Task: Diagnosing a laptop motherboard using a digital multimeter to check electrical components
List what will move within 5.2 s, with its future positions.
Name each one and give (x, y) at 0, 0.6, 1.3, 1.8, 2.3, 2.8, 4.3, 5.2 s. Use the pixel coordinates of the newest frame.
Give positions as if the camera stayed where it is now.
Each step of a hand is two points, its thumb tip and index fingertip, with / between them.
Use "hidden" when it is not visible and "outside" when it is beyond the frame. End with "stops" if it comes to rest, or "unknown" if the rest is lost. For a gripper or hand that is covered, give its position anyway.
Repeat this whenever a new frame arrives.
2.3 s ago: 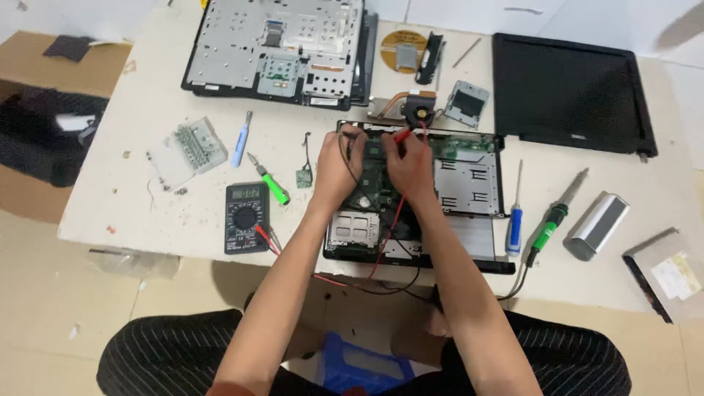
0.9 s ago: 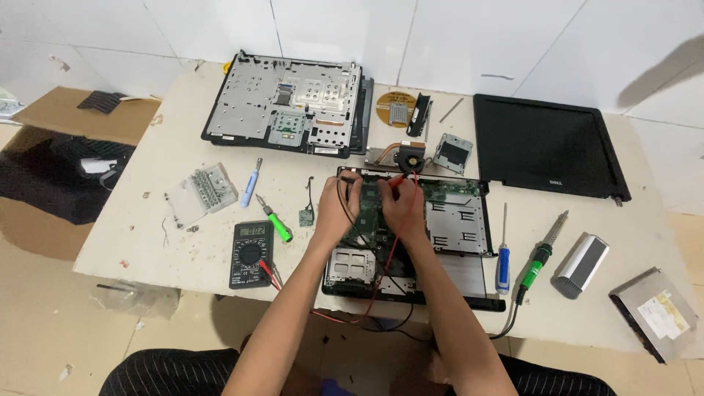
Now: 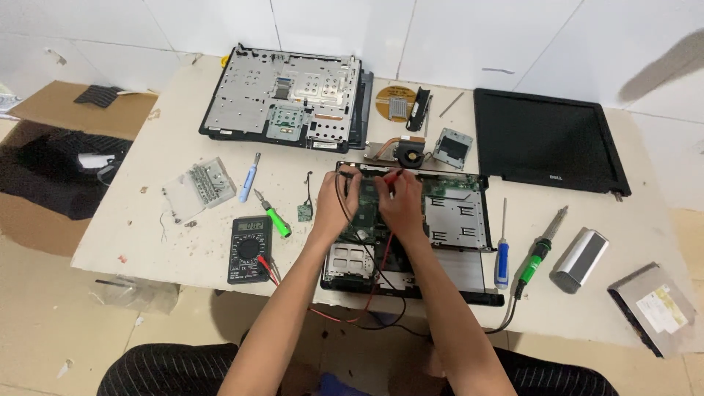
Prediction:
red multimeter probe: (392, 176) (393, 182) (395, 180) (398, 179) (400, 178) (394, 178) (403, 181) (404, 185)
right hand: (375, 178)/(384, 187) (376, 179)/(385, 189) (380, 178)/(387, 192) (384, 175)/(384, 180) (386, 176)/(390, 183) (379, 177)/(386, 183) (390, 176)/(391, 185) (392, 180)/(389, 189)

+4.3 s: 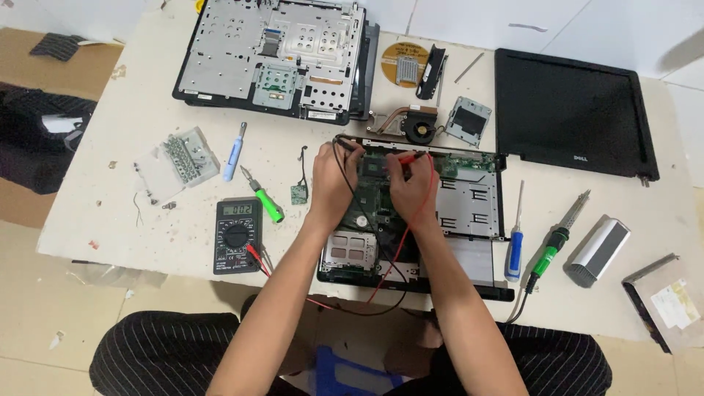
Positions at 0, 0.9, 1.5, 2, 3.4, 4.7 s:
red multimeter probe: (408, 157) (409, 161) (408, 177) hidden (405, 176) (409, 176)
right hand: (394, 152)/(394, 161) (395, 156)/(391, 166) (399, 167)/(392, 175) (392, 173)/(397, 185) (390, 166)/(387, 171) (398, 162)/(393, 165)

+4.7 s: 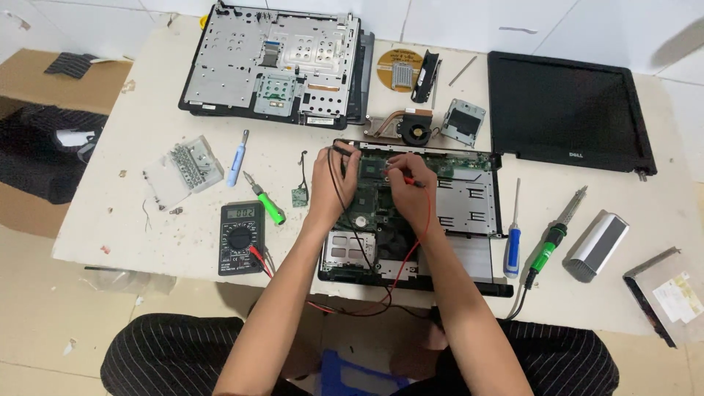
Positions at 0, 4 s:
red multimeter probe: (407, 179) (396, 151)
black multimeter probe: (343, 151) (387, 155)
right hand: (396, 167)/(391, 170) (385, 166)/(384, 156)

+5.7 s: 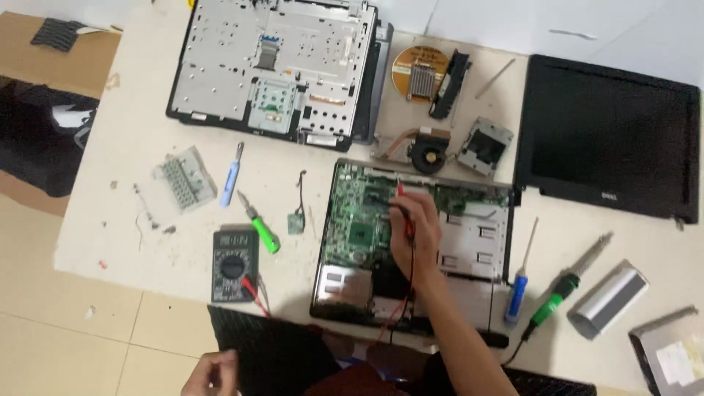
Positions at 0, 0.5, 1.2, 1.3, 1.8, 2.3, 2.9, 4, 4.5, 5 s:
red multimeter probe: (401, 195) (396, 220) (421, 204) (417, 202) (406, 192) (410, 193) (407, 200) (406, 198) (407, 197) (388, 198)
black multimeter probe: (393, 206) (381, 227) (345, 186) (347, 187) (356, 195) (353, 199) (352, 198) (340, 189) (341, 191) (357, 200)
left hand: (233, 359)/(236, 357) (373, 226)/(382, 210) (365, 193)/(363, 194) (368, 196)/(364, 197) (373, 200)/(370, 201) (373, 202)/(368, 206) (370, 202)/(367, 204) (356, 191)/(358, 189) (357, 191)/(360, 191) (367, 202)/(372, 196)
right hand: (397, 200)/(393, 195) (378, 234)/(382, 224) (407, 196)/(401, 204) (399, 198)/(397, 203) (387, 191)/(392, 194) (388, 193)/(394, 199) (389, 194)/(395, 204) (387, 192)/(394, 204) (390, 192)/(392, 202) (384, 196)/(383, 190)

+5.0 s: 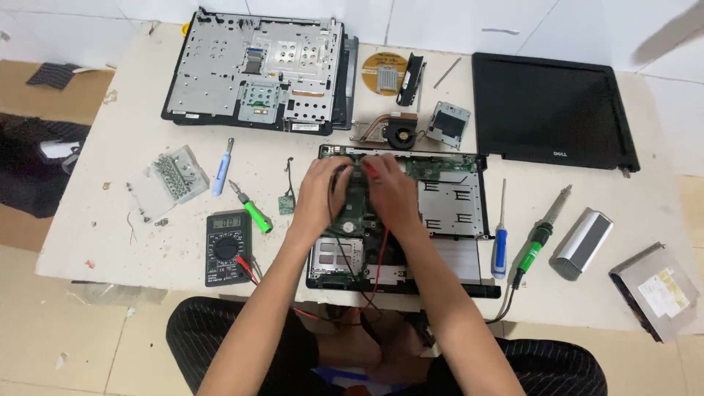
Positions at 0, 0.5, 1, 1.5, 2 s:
red multimeter probe: (371, 171) (360, 175) (360, 175) (356, 175) (354, 176)

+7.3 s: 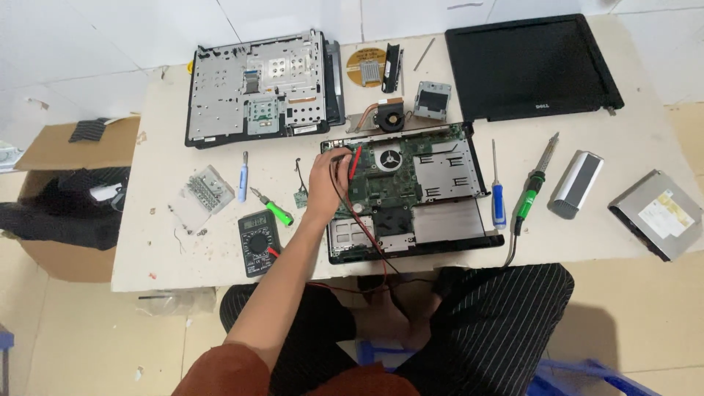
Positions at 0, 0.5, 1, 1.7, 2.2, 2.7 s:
red multimeter probe: (354, 163) (355, 160) (352, 163) (355, 160) (355, 159) (369, 143)

